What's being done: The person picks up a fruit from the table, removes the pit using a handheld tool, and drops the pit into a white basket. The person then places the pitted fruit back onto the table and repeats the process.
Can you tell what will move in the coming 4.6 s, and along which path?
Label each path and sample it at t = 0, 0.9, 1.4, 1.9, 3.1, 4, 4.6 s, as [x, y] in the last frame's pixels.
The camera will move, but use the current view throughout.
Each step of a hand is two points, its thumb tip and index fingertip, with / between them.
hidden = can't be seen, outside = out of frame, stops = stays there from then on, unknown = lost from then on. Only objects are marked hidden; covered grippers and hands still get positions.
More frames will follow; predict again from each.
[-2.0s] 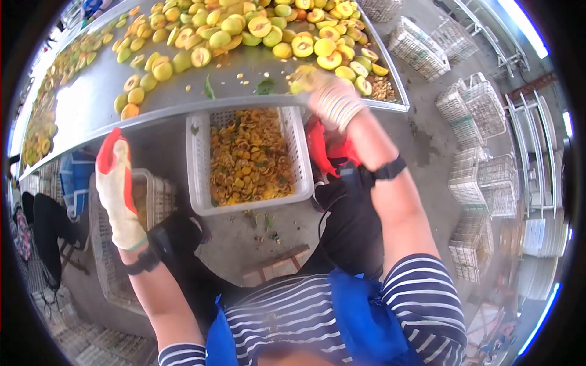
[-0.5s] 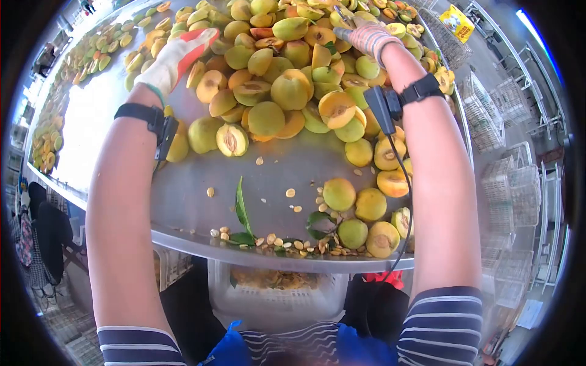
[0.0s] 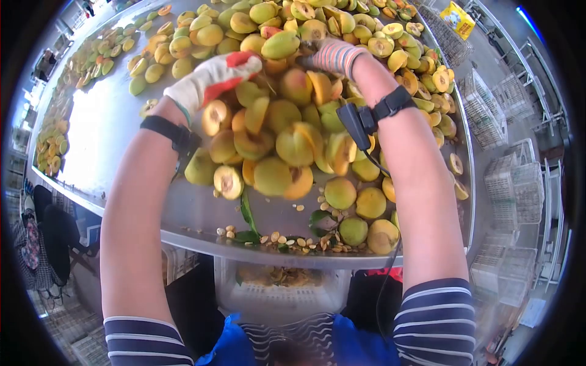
wooden-handled pitting tool: [309, 46] [328, 96] [223, 101] [287, 74] hidden [342, 330] [269, 324]
yellow peach half: hidden hidden hidden hidden [277, 335] [304, 327] [232, 363]
bunch of yellow-green peach halves: [275, 133] [268, 197] [245, 193] stops
left hand: [257, 65]/[259, 66] [178, 170]/[180, 145] [114, 216]/[120, 195] [100, 272]/[101, 250] outside outside/[247, 333] outside/[226, 345]
right hand: [297, 64]/[307, 54] [325, 130]/[325, 95] [244, 110]/[249, 94] [254, 120]/[280, 84] [254, 341]/[250, 324] [304, 338]/[311, 319] [262, 334]/[265, 318]

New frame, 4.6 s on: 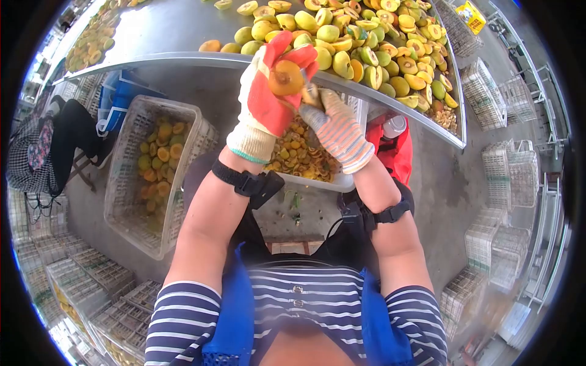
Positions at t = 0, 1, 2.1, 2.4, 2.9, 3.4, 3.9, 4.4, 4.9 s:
wooden-handled pitting tool: [310, 93] [298, 97] [295, 118] [295, 120] [290, 119] [290, 119] [290, 121] [297, 129] [313, 114]
yellow peach half: [285, 79] [289, 81] [295, 106] [299, 106] [290, 103] [290, 102] [294, 104] [303, 110] [289, 97]
left hand: [285, 54]/[297, 40] [271, 47]/[296, 41] [310, 75]/[321, 86] [312, 73]/[321, 84] [299, 70]/[316, 82] [295, 68]/[317, 84] [310, 76]/[321, 84] [321, 83]/[331, 90] [281, 58]/[310, 66]
right hand: [301, 108]/[308, 90] [290, 112]/[308, 99] [303, 134]/[306, 124] [293, 137]/[294, 129] [278, 136]/[278, 121] [277, 140]/[277, 117] [278, 146]/[280, 144] [286, 150]/[288, 151] [301, 143]/[306, 129]

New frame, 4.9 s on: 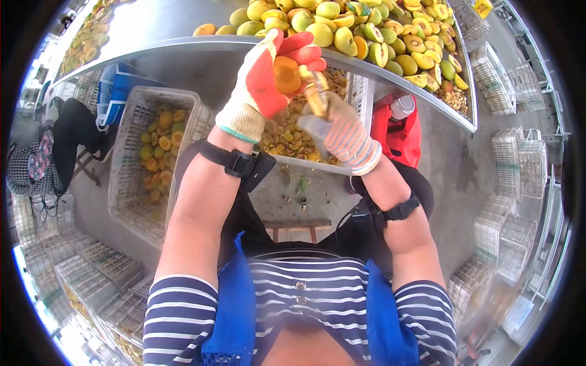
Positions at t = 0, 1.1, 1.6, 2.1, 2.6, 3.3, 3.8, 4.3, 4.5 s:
wooden-handled pitting tool: [314, 91] [318, 122] [340, 59] [280, 77] [275, 88] [287, 98] [284, 103] [287, 103] [291, 111]
yellow peach half: hidden [279, 21] [307, 75] [251, 69] [263, 73] [286, 78] [284, 82] [292, 83] [297, 91]
left hand: [276, 34]/[308, 42] [281, 19]/[269, 21] [293, 50]/[310, 52] [232, 31]/[259, 18] [251, 33]/[273, 23] [297, 41]/[313, 48] [294, 44]/[311, 55] [294, 30]/[321, 52] [312, 43]/[326, 67]
right hand: [301, 123]/[307, 109] [325, 134]/[328, 120] [308, 75]/[317, 69] [268, 94]/[286, 77] [273, 108]/[287, 93] [283, 119]/[285, 100] [282, 130]/[277, 125] [281, 132]/[277, 130] [280, 136]/[274, 132]

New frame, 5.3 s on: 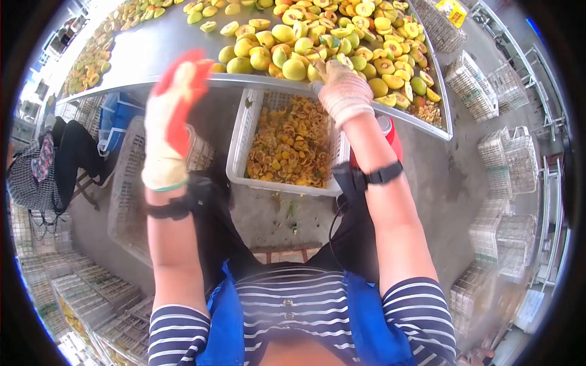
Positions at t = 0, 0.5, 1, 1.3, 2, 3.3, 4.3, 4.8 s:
wooden-handled pitting tool: [320, 70] [267, 102] [270, 113] [269, 121] [271, 131] [274, 116] [279, 123] [270, 135]
yellow peach half: [316, 72] [245, 99] [251, 102] [255, 111] [261, 121] [259, 107] [274, 109] [273, 116]
left hand: [188, 67]/[200, 58] [236, 71]/[255, 58] [243, 73]/[268, 68] [248, 77]/[277, 81] [262, 87]/[284, 100] [248, 80]/[272, 73] [284, 88]/[292, 76] [275, 81]/[294, 96]
right hand: [314, 85]/[327, 75] [258, 120]/[266, 95] [275, 127]/[284, 112] [272, 138]/[280, 122] [282, 134]/[283, 128] [274, 132]/[284, 119] [269, 146]/[267, 128] [260, 160]/[256, 151]

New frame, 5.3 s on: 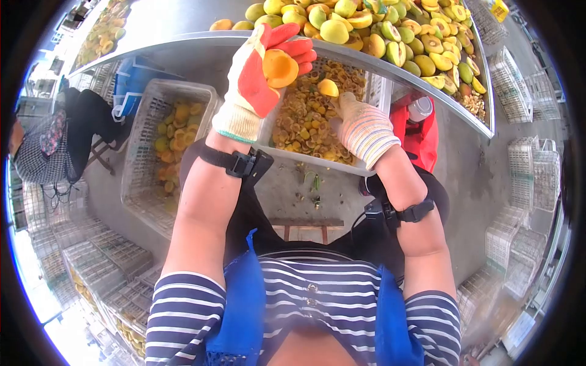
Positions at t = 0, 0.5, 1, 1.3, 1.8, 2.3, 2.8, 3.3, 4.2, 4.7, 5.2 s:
wooden-handled pitting tool: [337, 99] [333, 152] [322, 145] [321, 1] [334, 19] [331, 51] [296, 74] [285, 85] [313, 96] [306, 97] [301, 91]
yellow peach half: [279, 69] [120, 140] hidden hidden hidden hidden hidden hidden hidden hidden hidden
yellow peach half: hidden hidden hidden hidden [330, 29] [273, 54] [274, 59] [266, 72] [304, 81] [303, 78] [299, 73]
left hand: [260, 27]/[294, 30] [101, 119]/[117, 110] [183, 193]/[186, 196] [184, 190]/[186, 191] [105, 97]/[120, 79] [262, 17]/[289, 8] [251, 15]/[291, 9] [252, 32]/[292, 36] [314, 51]/[330, 59] [310, 38]/[331, 51] [297, 28]/[331, 47]
right hand: [338, 121]/[348, 110] [343, 161]/[338, 155] [329, 153]/[320, 141] [309, 25]/[326, 10] [321, 34]/[347, 22] [303, 73]/[320, 56] [296, 95]/[312, 81] [302, 102]/[302, 86] [323, 105]/[325, 97] [304, 110]/[314, 100] [288, 121]/[284, 111]

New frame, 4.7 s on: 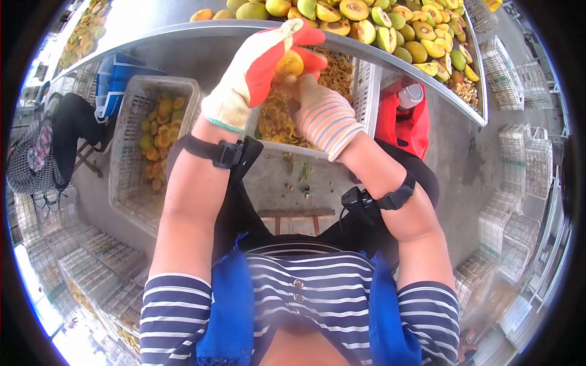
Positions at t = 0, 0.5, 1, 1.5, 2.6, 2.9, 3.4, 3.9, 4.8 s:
wooden-handled pitting tool: [292, 86] [287, 80] [282, 94] [332, 98] [292, 70] [286, 70] [285, 81] [286, 84] [289, 91]
yellow peach half: [288, 66] [284, 62] [288, 70] [213, 66] hidden hidden hidden hidden hidden
yellow peach half: hidden hidden hidden hidden [261, 50] [271, 53] [270, 70] [277, 69] [290, 68]
left hand: [296, 24]/[319, 37] [281, 13]/[319, 32] [292, 20]/[325, 43] [182, 25]/[221, 19] [241, 10]/[282, 6] [249, 13]/[291, 19] [255, 22]/[293, 35] [316, 59]/[309, 83] [299, 19]/[333, 46]
right hand: [291, 100]/[301, 89] [273, 113]/[269, 102] [276, 130]/[270, 125] [337, 109]/[340, 104] [283, 88]/[297, 65] [305, 89]/[304, 75] [303, 90]/[304, 79] [305, 99]/[306, 92] [278, 114]/[281, 125]

